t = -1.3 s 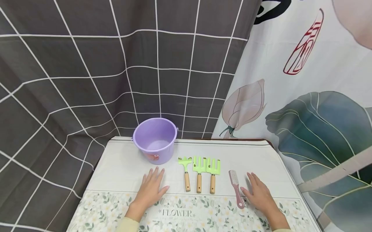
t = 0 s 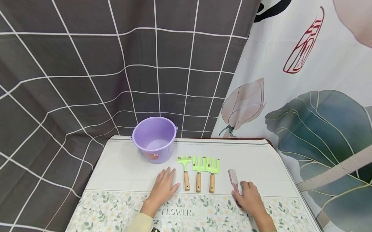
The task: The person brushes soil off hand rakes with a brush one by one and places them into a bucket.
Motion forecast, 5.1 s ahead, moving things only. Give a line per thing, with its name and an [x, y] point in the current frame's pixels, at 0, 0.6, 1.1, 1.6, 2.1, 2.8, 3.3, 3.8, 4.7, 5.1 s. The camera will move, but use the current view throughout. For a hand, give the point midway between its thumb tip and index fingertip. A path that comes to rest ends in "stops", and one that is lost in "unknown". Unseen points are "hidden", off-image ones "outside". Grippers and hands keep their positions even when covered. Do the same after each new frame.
pink scrubbing brush: [235, 185] [235, 185] [234, 185] [234, 185] [234, 183] [237, 175] [236, 174] [236, 172] stops
left hand: [178, 177] [182, 177] [185, 178] [186, 178] [185, 177] [181, 178] [177, 178] [178, 178] [185, 176] [187, 177]
right hand: [241, 188] [241, 193] [241, 195] [240, 197] [241, 193] [242, 185] [240, 178] [240, 176] stops

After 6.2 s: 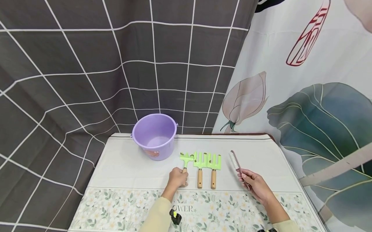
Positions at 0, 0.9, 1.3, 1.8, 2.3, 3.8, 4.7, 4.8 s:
pink scrubbing brush: [239, 168] [238, 168] [238, 167] [237, 165] [233, 164] [219, 162] [218, 159] [218, 160]
small green hand rake with wooden handle: [185, 166] [186, 168] [186, 165] [186, 161] [190, 161] [200, 166] stops
left hand: [188, 175] [190, 174] [190, 171] [189, 167] [194, 166] [204, 172] stops
right hand: [243, 172] [243, 172] [244, 171] [243, 170] [239, 167] [224, 164] [223, 161] [224, 161]

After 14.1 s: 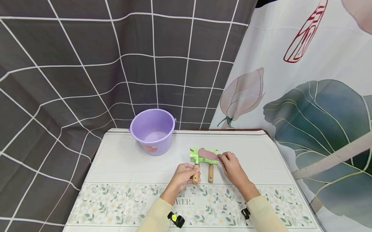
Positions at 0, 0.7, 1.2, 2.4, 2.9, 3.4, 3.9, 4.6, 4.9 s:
pink scrubbing brush: [216, 157] [216, 155] [220, 153] [217, 150] [211, 156] [206, 159] [206, 157] [207, 155] [210, 150]
right hand: [221, 159] [222, 158] [226, 155] [223, 153] [217, 158] [210, 160] [212, 158] [213, 157] [216, 153]

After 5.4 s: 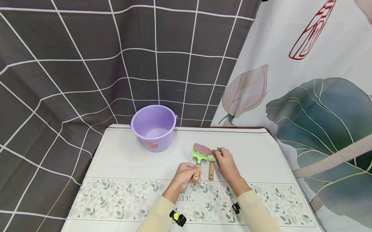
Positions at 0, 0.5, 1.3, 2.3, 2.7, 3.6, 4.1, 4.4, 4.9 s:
pink scrubbing brush: [210, 152] [208, 157] [212, 149] [209, 157] [213, 149] [215, 158] [216, 154] [219, 150] [222, 151]
right hand: [216, 154] [213, 158] [218, 151] [214, 158] [219, 152] [221, 160] [222, 156] [225, 153] [228, 153]

